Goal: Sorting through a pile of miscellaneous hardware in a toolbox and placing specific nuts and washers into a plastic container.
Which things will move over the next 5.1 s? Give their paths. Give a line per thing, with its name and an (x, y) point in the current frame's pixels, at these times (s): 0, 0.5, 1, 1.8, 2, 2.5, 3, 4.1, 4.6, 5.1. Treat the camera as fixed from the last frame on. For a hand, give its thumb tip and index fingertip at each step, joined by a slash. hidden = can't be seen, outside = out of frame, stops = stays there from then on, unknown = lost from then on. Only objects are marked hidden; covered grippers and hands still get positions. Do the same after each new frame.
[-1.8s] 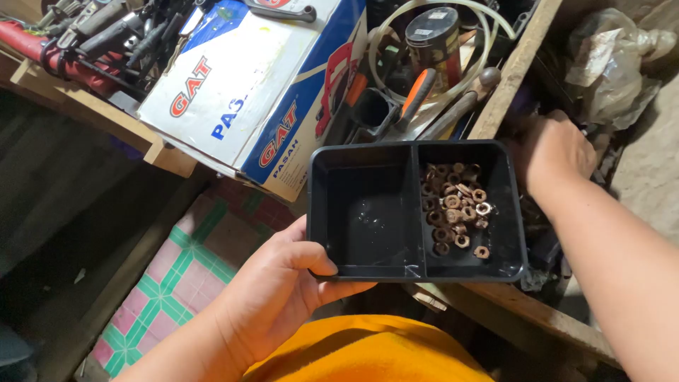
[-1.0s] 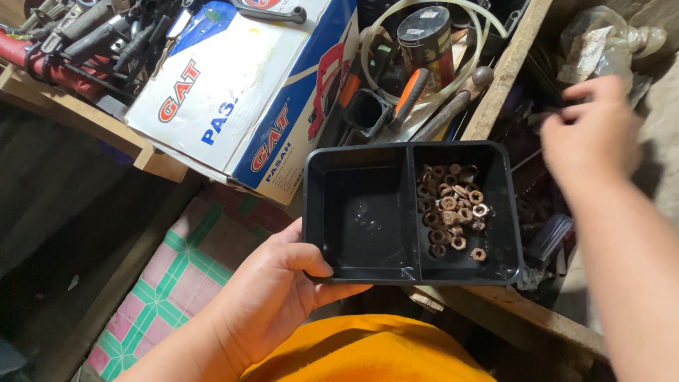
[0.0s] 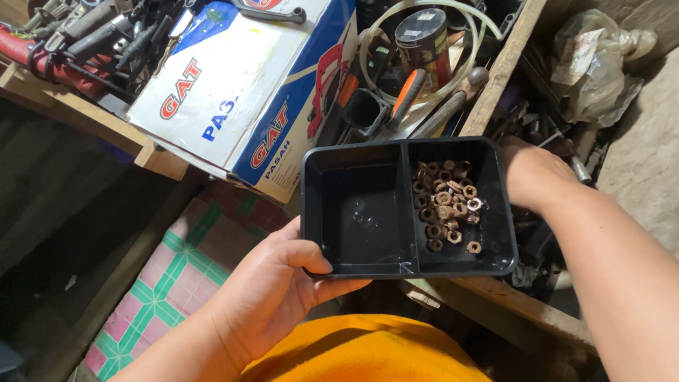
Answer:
right hand: (483, 173)/(497, 163) (544, 184)/(534, 176) (494, 135)/(508, 120) (510, 153)/(505, 140) (495, 126)/(500, 114) (484, 136)/(497, 135) (492, 138)/(505, 136) (530, 118)/(535, 113) unknown

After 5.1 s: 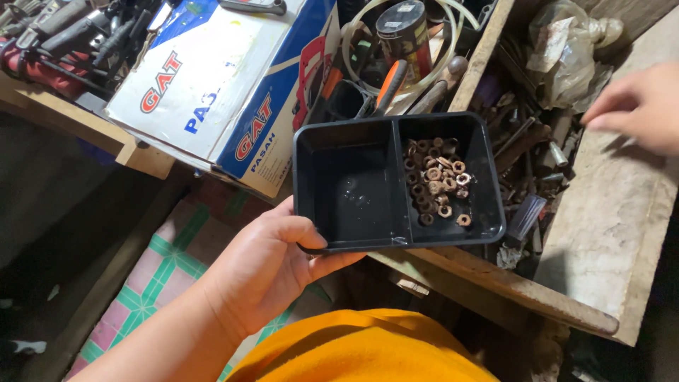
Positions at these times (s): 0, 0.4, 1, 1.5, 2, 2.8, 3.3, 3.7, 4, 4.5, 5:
black two-compartment plastic tray: (398, 183) (398, 184) (395, 186) (398, 187) (396, 187) (390, 193) (406, 194) (402, 198) (399, 199) (400, 192) (403, 175)
left hand: (317, 235)/(346, 186) (318, 240)/(347, 189) (317, 243)/(346, 192) (318, 243)/(348, 193) (316, 243)/(347, 194) (314, 250)/(346, 196) (322, 248)/(355, 194) (320, 252)/(349, 199) (318, 255)/(348, 200) (322, 241)/(349, 190) (326, 232)/(352, 183)
right hand: (586, 127)/(582, 120) (549, 145)/(548, 143) (534, 182)/(522, 180) (542, 158)/(532, 142) (528, 172)/(534, 161) (517, 160)/(522, 160) (514, 177)/(522, 174) (529, 163)/(526, 166) (522, 168)/(527, 169) (553, 50)/(551, 55) (558, 62)/(544, 74)

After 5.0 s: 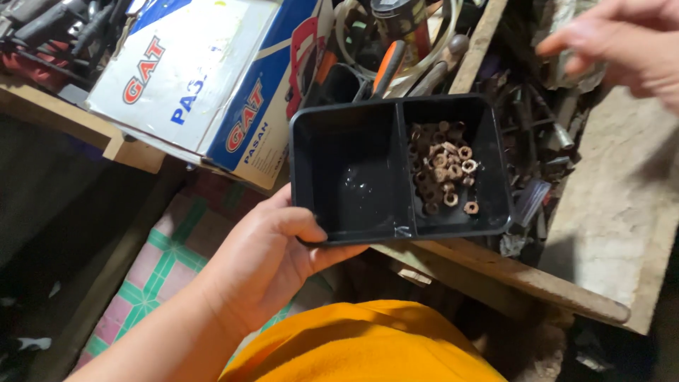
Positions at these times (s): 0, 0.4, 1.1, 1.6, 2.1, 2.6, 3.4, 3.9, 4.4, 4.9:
black two-compartment plastic tray: (400, 169) (395, 174) (402, 172) (402, 173) (406, 169) (388, 175) (399, 167) stops
right hand: (570, 41)/(554, 55) (542, 160)/(538, 163) (472, 162)/(502, 162) (515, 157)/(528, 168) (494, 110)/(501, 127) (514, 182)/(492, 173) (513, 134)/(506, 124) (526, 153)/(515, 144) (481, 207)/(477, 197) (466, 197)/(457, 184)

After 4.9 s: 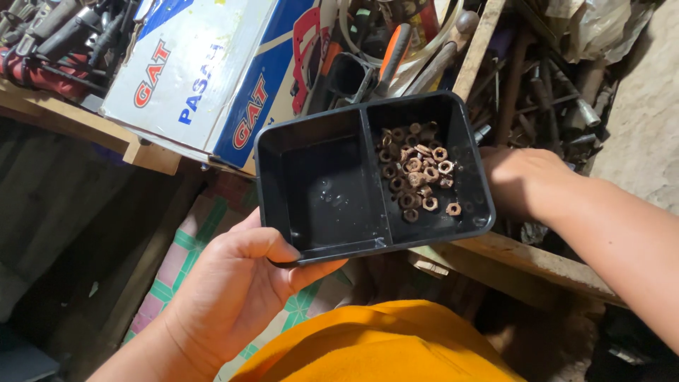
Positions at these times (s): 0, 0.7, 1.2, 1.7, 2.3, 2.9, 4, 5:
black two-compartment plastic tray: (373, 178) (374, 175) (381, 173) (382, 172) (384, 175) (380, 171) (378, 191) (361, 210)
knotted clear plastic bag: (594, 25) (594, 25) (594, 25) (594, 25) (594, 25) (594, 25) (594, 25) (587, 5)
thick rusty threaded bolt: hidden hidden (577, 74) (567, 115) hidden hidden hidden hidden
small rusty metal pin: hidden hidden hidden hidden hidden hidden (504, 98) (415, 206)
left hand: (290, 248)/(322, 189) (286, 246)/(321, 186) (291, 243)/(326, 188) (294, 243)/(329, 191) (293, 246)/(331, 192) (292, 245)/(330, 192) (289, 254)/(324, 192) (276, 288)/(312, 201)
right hand: (471, 191)/(461, 176) (507, 192)/(507, 186) (583, 91)/(597, 90) (562, 113)/(582, 112) (517, 109)/(557, 76) (472, 173)/(482, 167) (527, 96)/(526, 97) (585, 14)/outside

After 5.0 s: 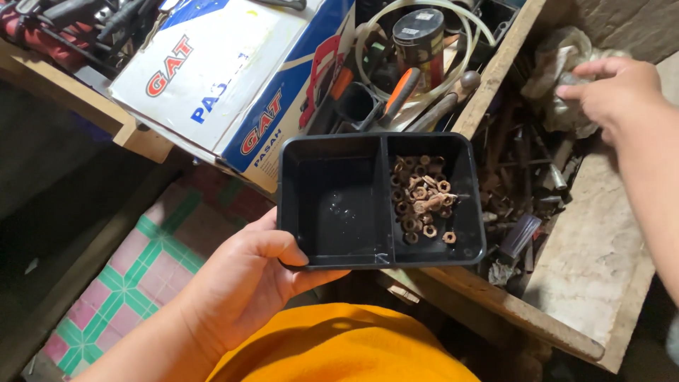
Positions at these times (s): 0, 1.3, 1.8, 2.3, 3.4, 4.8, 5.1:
black two-compartment plastic tray: (381, 201) (263, 187) (373, 152) (379, 149) (367, 167) (379, 161) (381, 160)
knotted clear plastic bag: (568, 80) outside outside stops
small rusty metal pin: (429, 204) (325, 185) (436, 164) (433, 155) (421, 171) (431, 167) (432, 166)
green and white card: hidden hidden hidden hidden outside (570, 18) (570, 18)
small ASB bearing box: hidden hidden hidden hidden hidden (567, 121) (583, 59)
flat dirty plastic pouch: hidden hidden (546, 90) (546, 90) (627, 55) outside outside
left hand: (297, 256)/(334, 188) (161, 245)/(231, 158) (270, 186)/(315, 122) (286, 181)/(324, 128) (277, 207)/(318, 147) (289, 198)/(332, 148) (290, 196)/(334, 145)
right hand: (565, 87)/(576, 71) outside (521, 176)/(530, 162) (522, 139)/(542, 117) outside (577, 114)/(576, 103) (605, 54)/(597, 44)

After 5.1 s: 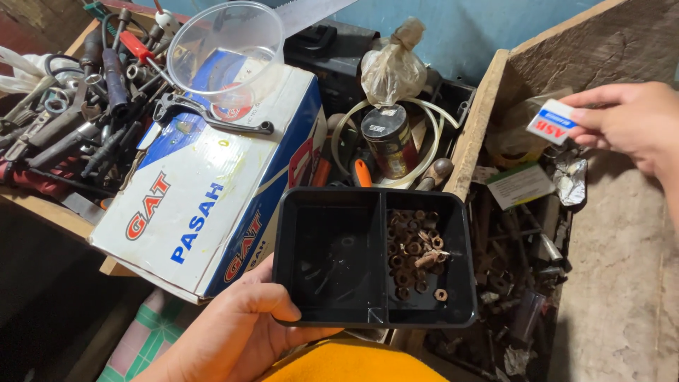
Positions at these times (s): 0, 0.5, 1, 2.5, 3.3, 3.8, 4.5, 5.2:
black two-compartment plastic tray: (376, 257) (378, 260) (381, 257) (385, 258) (385, 262) (388, 260) (387, 266) (383, 268)
small rusty metal pin: (428, 259) (430, 262) (434, 259) (437, 262) (436, 263) (440, 262) (440, 268) (434, 267)
green and white card: (520, 186) (520, 186) (556, 137) (661, 61) (543, 48) hidden hidden hidden
small ASB bearing box: (553, 121) (514, 123) hidden hidden hidden hidden hidden hidden
right hand: (572, 115)/(563, 106) (543, 161)/(533, 140) (587, 155)/(575, 147) (667, 105)/(655, 103) (596, 64)/(578, 70) (567, 108)/(554, 109) (556, 187)/(547, 163) (547, 182)/(545, 172)

